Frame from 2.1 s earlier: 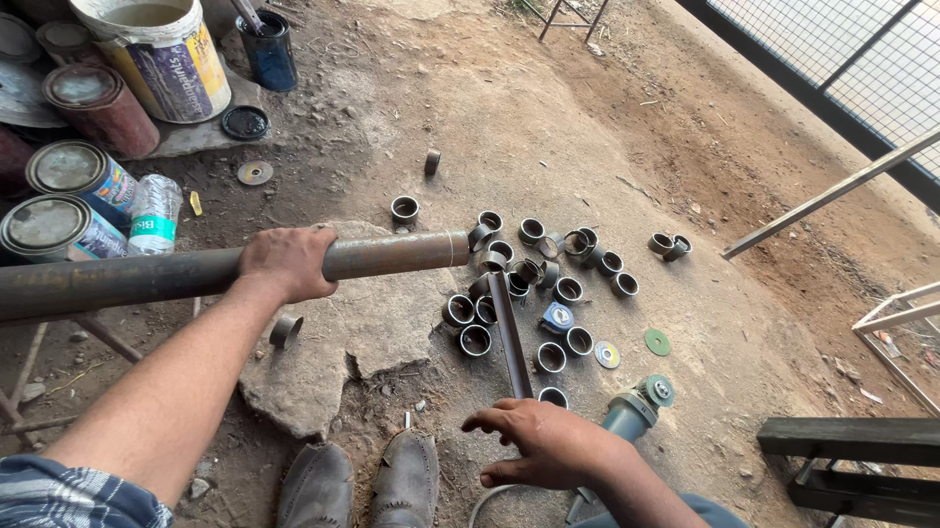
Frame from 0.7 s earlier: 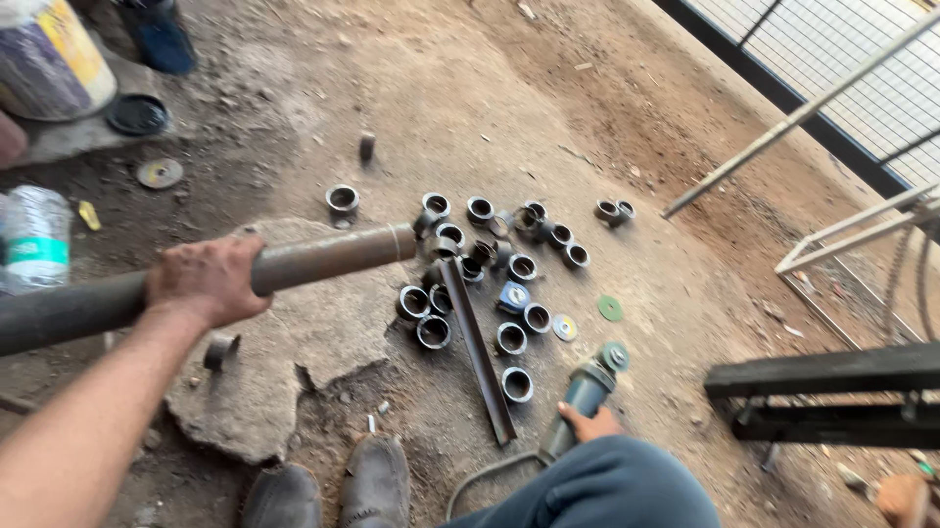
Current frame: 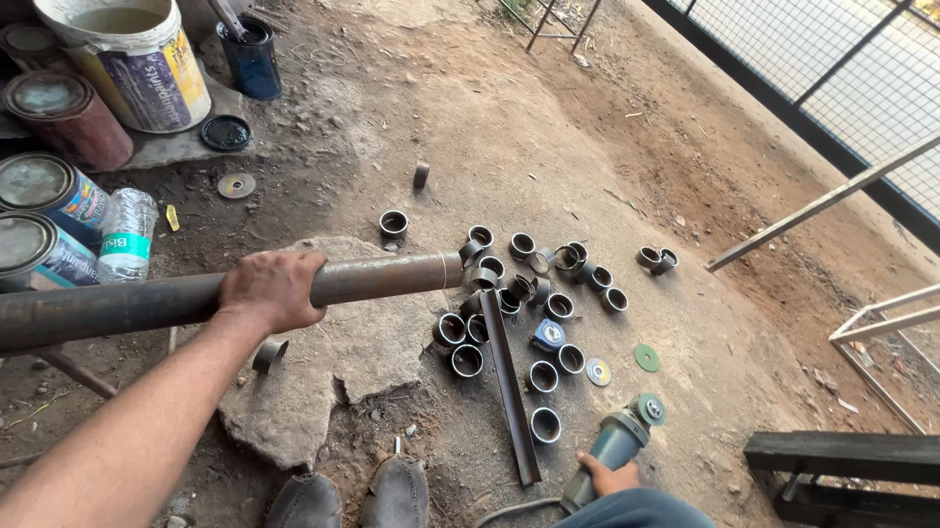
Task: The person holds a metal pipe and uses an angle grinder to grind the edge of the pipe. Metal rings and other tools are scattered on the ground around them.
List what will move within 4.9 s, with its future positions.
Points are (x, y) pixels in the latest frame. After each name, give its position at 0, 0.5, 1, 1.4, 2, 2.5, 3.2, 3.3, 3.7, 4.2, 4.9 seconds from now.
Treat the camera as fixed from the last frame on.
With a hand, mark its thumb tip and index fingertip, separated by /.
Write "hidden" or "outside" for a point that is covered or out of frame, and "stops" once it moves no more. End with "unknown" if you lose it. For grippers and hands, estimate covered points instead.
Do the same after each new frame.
long rusty metal pipe: (223, 295) (218, 280) (262, 266) (262, 266) (262, 266) (262, 266) (262, 266) (262, 266) (262, 266) (165, 278) (153, 282)
angle grinder: (611, 452) (626, 402) (679, 335) (525, 354) (507, 337) (499, 334) (501, 359) (499, 357) (487, 364) (468, 337) (426, 321)
left hand: (320, 310)/(314, 273) (308, 313)/(311, 227) (497, 418)/(490, 280) (505, 460)/(478, 392) (499, 451)/(489, 412) (497, 439)/(461, 391) (487, 468)/(451, 414) (481, 468)/(452, 407) (471, 479)/(453, 423) (314, 319)/(319, 236) (268, 283)/(282, 273)
right hand: (578, 451)/(611, 461) (596, 401)/(623, 396) (649, 287)/(630, 271) (487, 379)/(511, 346) (557, 322)/(471, 324) (516, 328)/(468, 333) (495, 357)/(481, 369) (488, 365)/(484, 370) (490, 370)/(497, 368) (487, 339)/(499, 330) (473, 337)/(495, 331)

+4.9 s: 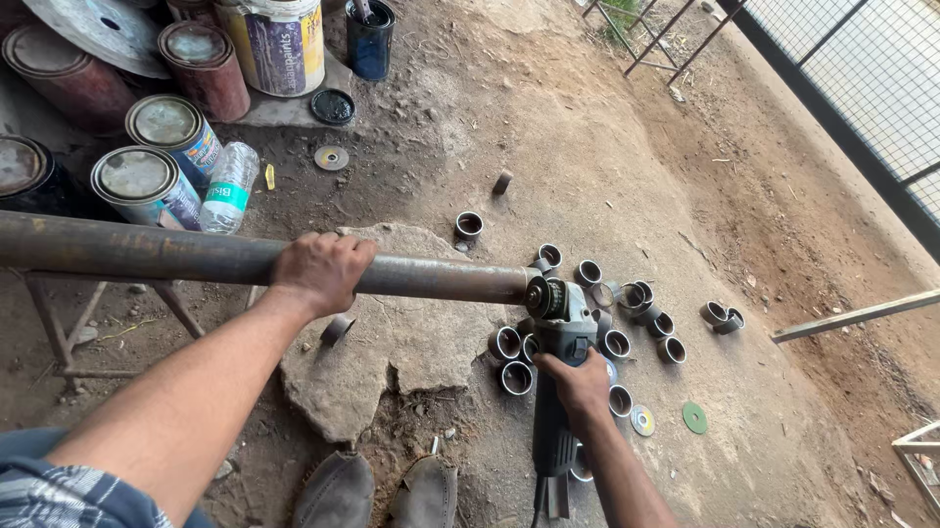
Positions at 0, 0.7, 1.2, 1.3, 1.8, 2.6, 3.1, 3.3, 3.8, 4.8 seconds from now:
left hand: (344, 264)/(358, 256) (347, 263)/(362, 247) stops

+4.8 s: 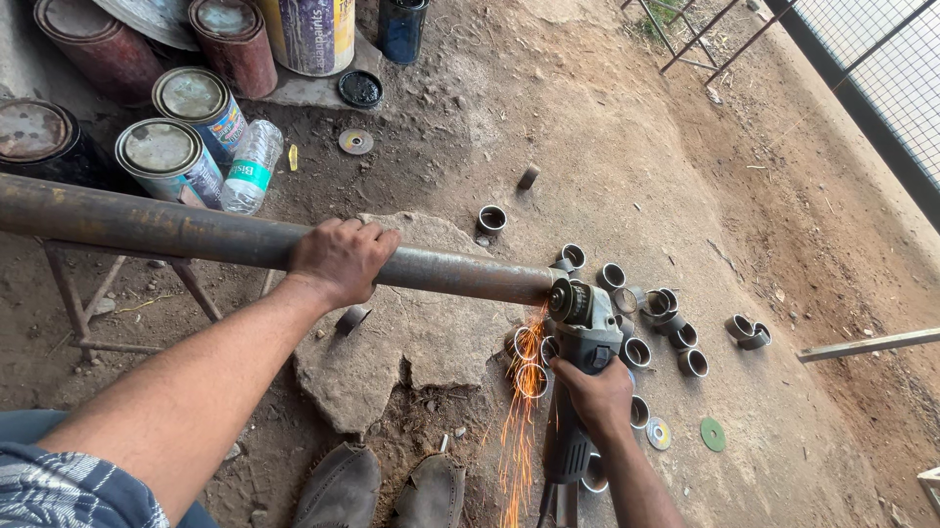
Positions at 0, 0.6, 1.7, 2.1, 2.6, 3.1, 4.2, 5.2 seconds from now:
right hand: (556, 364)/(582, 366) (566, 356)/(577, 355) (564, 356)/(583, 357) (565, 355)/(575, 356) (565, 353)/(579, 352) (563, 358)/(578, 357) (560, 361)/(582, 361) (567, 347)/(581, 349)

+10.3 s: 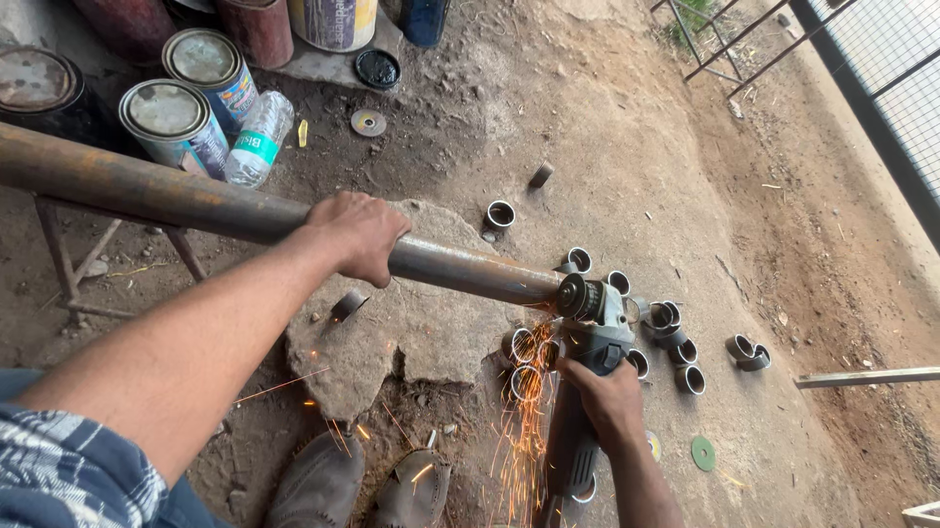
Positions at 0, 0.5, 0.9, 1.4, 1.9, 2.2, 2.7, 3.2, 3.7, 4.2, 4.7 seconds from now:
left hand: (377, 276)/(389, 246) (389, 239)/(400, 236) (395, 237)/(409, 225) (378, 247)/(393, 235) (375, 254)/(392, 241) (374, 258)/(393, 242) (380, 255)/(392, 243) (386, 236)/(393, 237) (379, 243)/(388, 238) (370, 256)/(387, 244) (377, 268)/(394, 242)
right hand: (567, 367)/(579, 364) (583, 354)/(594, 356) (574, 360)/(590, 359) (564, 361)/(573, 363) (567, 364)/(576, 369) (567, 365)/(579, 367) (575, 363)/(582, 362) (574, 357)/(586, 356) (570, 363)/(581, 366) stops

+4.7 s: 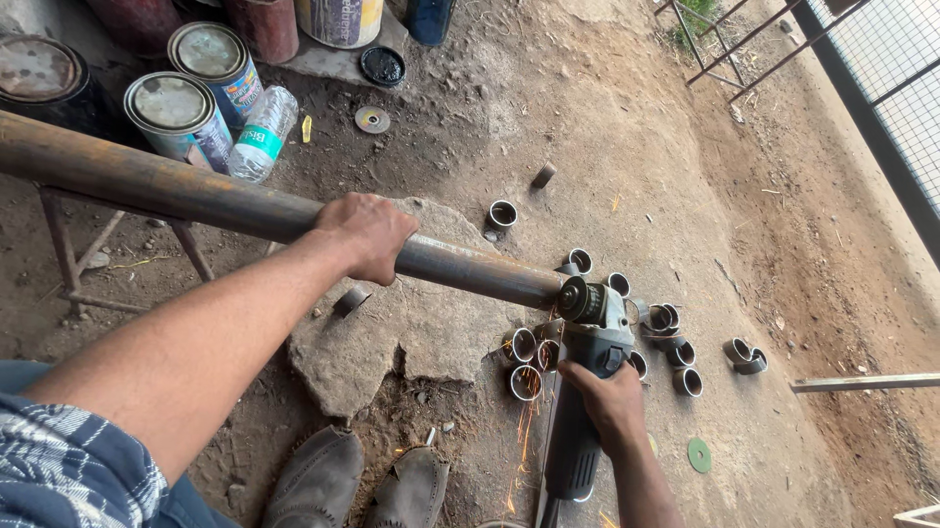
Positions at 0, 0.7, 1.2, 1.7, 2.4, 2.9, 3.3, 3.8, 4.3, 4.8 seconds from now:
left hand: (379, 265)/(395, 239) (381, 272)/(394, 242) (379, 251)/(390, 246) (381, 266)/(398, 247) (383, 274)/(394, 247) (385, 253)/(404, 247) (389, 247)/(398, 249) (399, 237)/(407, 233) (389, 240)/(395, 240) (381, 256)/(398, 244)
right hand: (566, 369)/(578, 368) (566, 371)/(579, 370) (574, 361)/(585, 362) (576, 363)/(586, 366) (571, 374)/(582, 370) (580, 356)/(592, 360) (581, 356)/(600, 353) (576, 360)/(593, 356) (574, 364)/(583, 362) (571, 363)/(580, 364)

